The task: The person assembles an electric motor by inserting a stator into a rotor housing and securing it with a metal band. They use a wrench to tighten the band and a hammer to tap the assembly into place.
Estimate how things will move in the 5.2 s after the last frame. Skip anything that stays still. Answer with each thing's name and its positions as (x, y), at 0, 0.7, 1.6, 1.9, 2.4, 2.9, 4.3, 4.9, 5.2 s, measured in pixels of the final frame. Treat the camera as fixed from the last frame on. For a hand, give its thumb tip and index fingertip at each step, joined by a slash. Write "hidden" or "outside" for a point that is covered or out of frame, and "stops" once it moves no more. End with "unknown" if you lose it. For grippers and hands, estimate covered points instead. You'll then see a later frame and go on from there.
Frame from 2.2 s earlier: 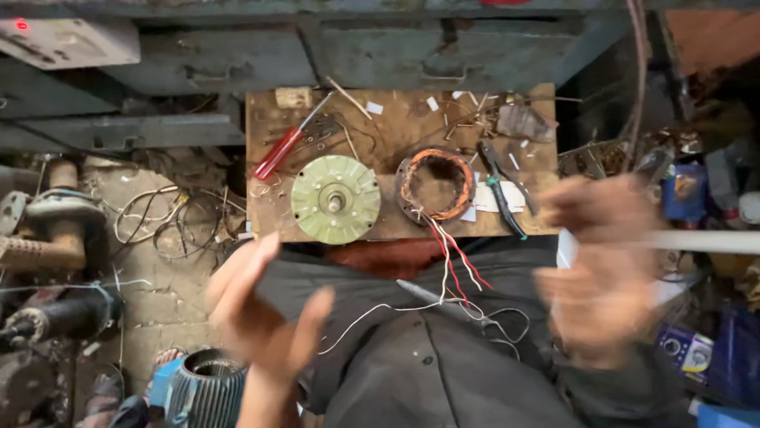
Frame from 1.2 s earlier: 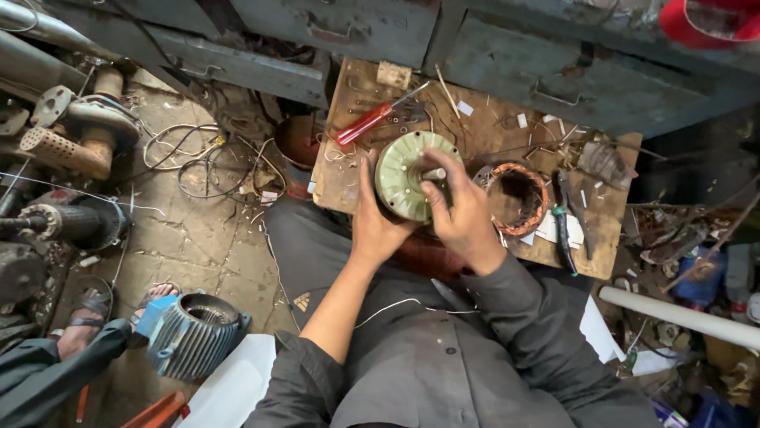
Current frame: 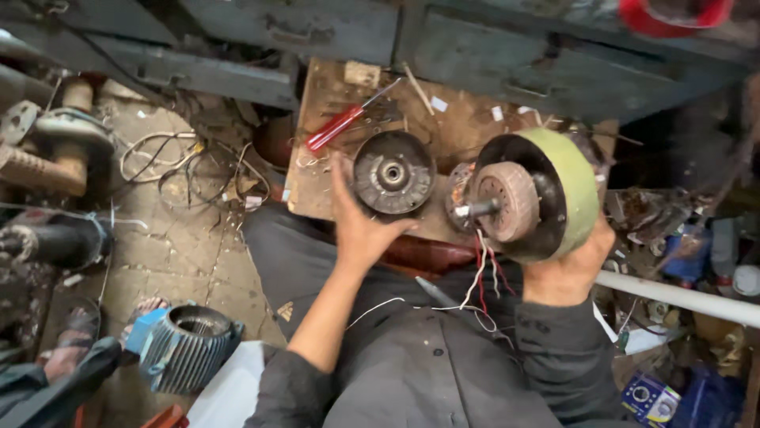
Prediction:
green motor cover with rotor and shaft: (537, 196) (548, 262) (512, 288) (481, 262) (588, 265) (588, 158) (569, 155) stops
green motor end cover: (393, 174) (393, 174) (393, 174) (393, 174) (393, 174) (393, 174) (504, 274) (432, 262) (421, 276)
left hand: (418, 221)/(332, 156) (493, 304)/(469, 240) (491, 310)/(485, 244) (468, 290)/(451, 228) (549, 334)/(520, 227) (381, 221)/(347, 188) (429, 241)/(464, 190) (381, 249)/(394, 226) (378, 303)/(379, 260)
right hand: (586, 187)/(571, 163) (613, 247)/(598, 232) (538, 309)/(558, 249) (526, 336)/(549, 288) (640, 309)/(600, 250) (583, 159)/(616, 155) (502, 303)/(542, 302) (460, 290)/(461, 266) (465, 281)/(446, 264)

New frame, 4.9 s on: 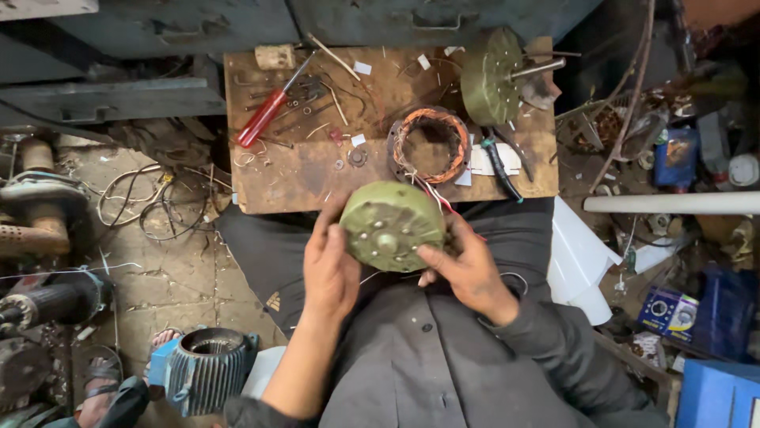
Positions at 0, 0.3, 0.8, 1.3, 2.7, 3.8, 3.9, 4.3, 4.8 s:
green motor end cover: (392, 227) (387, 243) (401, 214) (390, 193) (373, 191) (396, 256) (400, 258) (394, 260) (400, 264)
left hand: (336, 227)/(349, 202) (353, 279)/(348, 239) (434, 267)/(341, 191) (393, 239)/(350, 155) (349, 226)/(374, 149) (341, 248)/(393, 230) (338, 246)/(394, 230) (343, 234)/(378, 212) (357, 237)/(381, 219)
right hand: (426, 248)/(425, 224) (428, 238)/(411, 226) (429, 250)/(431, 211) (438, 233)/(461, 204) (423, 257)/(415, 227) (417, 245)/(394, 222) (421, 243)/(391, 222) (396, 244)/(379, 224) (386, 251)/(384, 234)

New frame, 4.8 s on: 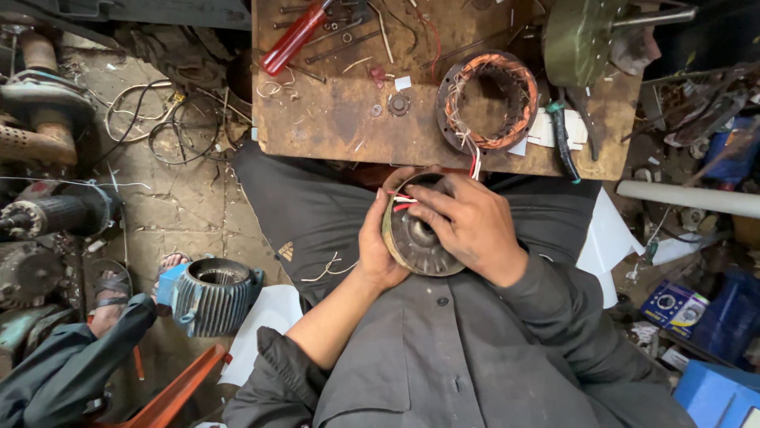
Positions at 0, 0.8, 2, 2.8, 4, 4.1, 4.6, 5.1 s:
green motor end cover: (426, 225) (431, 227) (436, 235) (488, 109) (492, 109) (494, 108) (487, 108) (484, 103)
left hand: (381, 187)/(411, 170) (388, 193)/(414, 177) (398, 185)/(425, 180) (446, 215)/(455, 212) (457, 195)/(464, 177) (452, 198)/(463, 177) (421, 179)/(424, 155) (455, 155)/(438, 57)
right hand: (417, 209)/(416, 189) (417, 198)/(425, 193) (428, 234)/(433, 213) (476, 71)/(477, 36) (498, 172)/(484, 71) (496, 170)/(491, 72) (503, 170)/(517, 90) (483, 160)/(547, 87)

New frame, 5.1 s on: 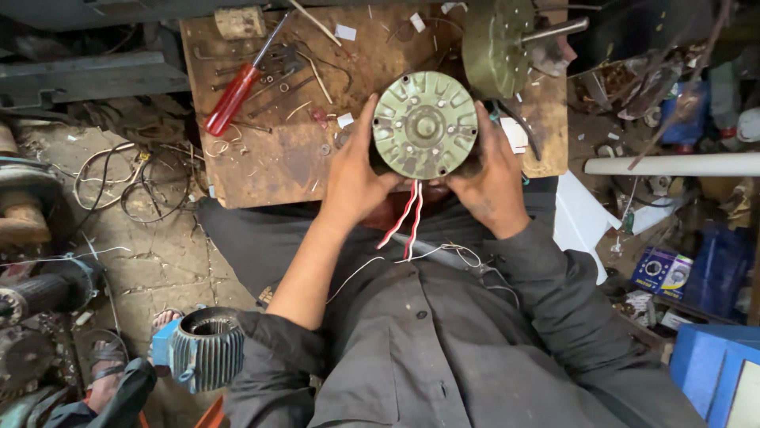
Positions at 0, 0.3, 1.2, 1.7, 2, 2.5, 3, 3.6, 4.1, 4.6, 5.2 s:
green motor end cover: (424, 125) (428, 148) (466, 210) (452, 170) (465, 120) (439, 130) (432, 147) (433, 143) (442, 134) (446, 122) (439, 127)
copper-wound stator with red and white leads: hidden hidden (432, 195) (423, 192) (459, 172) (458, 182) (470, 199) (459, 212) (476, 204) (475, 203) (466, 208)
left hand: (407, 176)/(371, 90) (399, 215)/(362, 109) (424, 189)/(436, 140) (394, 156)/(407, 158) (357, 176)/(396, 159) (374, 154)/(437, 142) (393, 183)/(456, 161) (376, 191)/(450, 150) (383, 183)/(438, 168) (371, 185)/(451, 157) (367, 239)/(446, 167)
right hand: (437, 176)/(479, 101) (431, 227)/(494, 146) (459, 268)/(486, 139) (425, 256)/(494, 160) (530, 162)/(507, 108) (578, 160)/(542, 111) (417, 261)/(503, 183) (408, 251)/(477, 227) (418, 247)/(520, 228) (410, 248)/(534, 221) (392, 259)/(517, 221)

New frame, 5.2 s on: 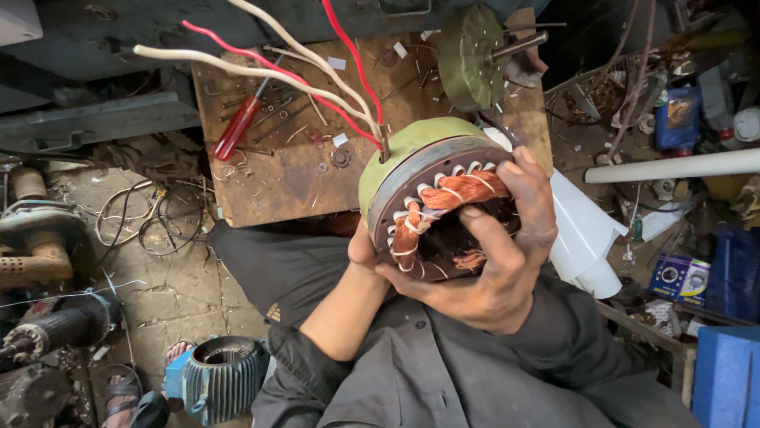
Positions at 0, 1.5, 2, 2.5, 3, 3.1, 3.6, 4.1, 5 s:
green motor end cover: (418, 144) (413, 153) (425, 146) (425, 147) (434, 146) (434, 142) (471, 159) (475, 151) (460, 120)
copper-wound stator with red and white leads: (445, 213) (439, 223) (449, 216) (449, 216) (455, 221) (457, 216) (490, 221) (501, 214) (455, 197)
left hand: (359, 249)/(430, 180) (326, 244)/(439, 126) (357, 229)/(451, 119) (354, 247)/(461, 120) (376, 260)/(458, 174) (382, 256)/(458, 176) (422, 222)/(449, 154) (436, 193)/(468, 150) (374, 223)/(443, 158)
right hand: (376, 261)/(473, 214) (379, 278)/(463, 229) (385, 262)/(481, 222) (385, 267)/(481, 225) (372, 260)/(480, 230) (381, 267)/(486, 223) (596, 153)/(522, 136) (597, 161)/(531, 154) (558, 212)/(521, 164)

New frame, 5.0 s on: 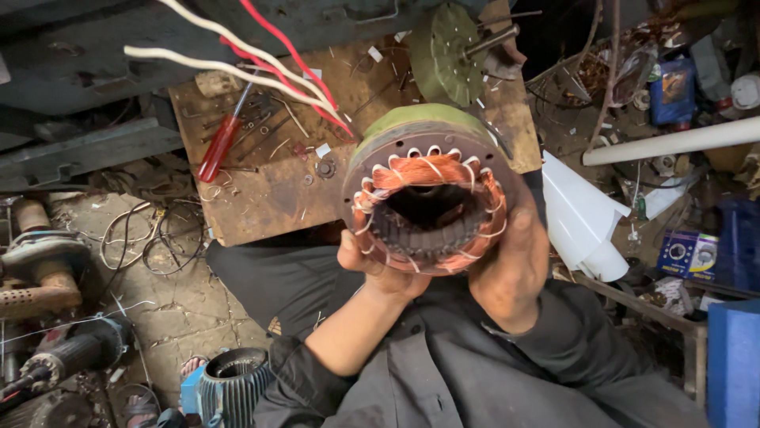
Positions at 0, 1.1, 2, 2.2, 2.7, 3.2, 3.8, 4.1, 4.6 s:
green motor cover with rotor and shaft: (446, 56) (446, 56) (446, 56) (446, 56) (427, 55) (484, 72) (487, 192) (468, 196) (468, 203)
green motor end cover: (424, 122) (400, 159) (390, 189) (383, 186) (377, 175) (380, 175) (379, 150) (401, 152) (426, 163)
copper-wound stator with red and white leads: (426, 202) (426, 213) (394, 191) (387, 187) (382, 171) (387, 172) (416, 172) (425, 176) (443, 176)
left hand: (345, 236)/(416, 160) (371, 207)/(378, 184) (345, 162)/(368, 160) (340, 156)/(365, 164) (333, 155)/(352, 159) (341, 160)/(351, 169) (393, 156)/(368, 152) (416, 167)/(384, 158) (449, 184)/(412, 140)
right hand: (528, 212)/(492, 162) (492, 165)/(457, 168) (433, 152)/(426, 162) (421, 146)/(427, 160) (457, 55)/(453, 26) (504, 96)/(520, 92) (512, 211)/(524, 212) (495, 208)/(502, 208) (489, 207)/(489, 223)

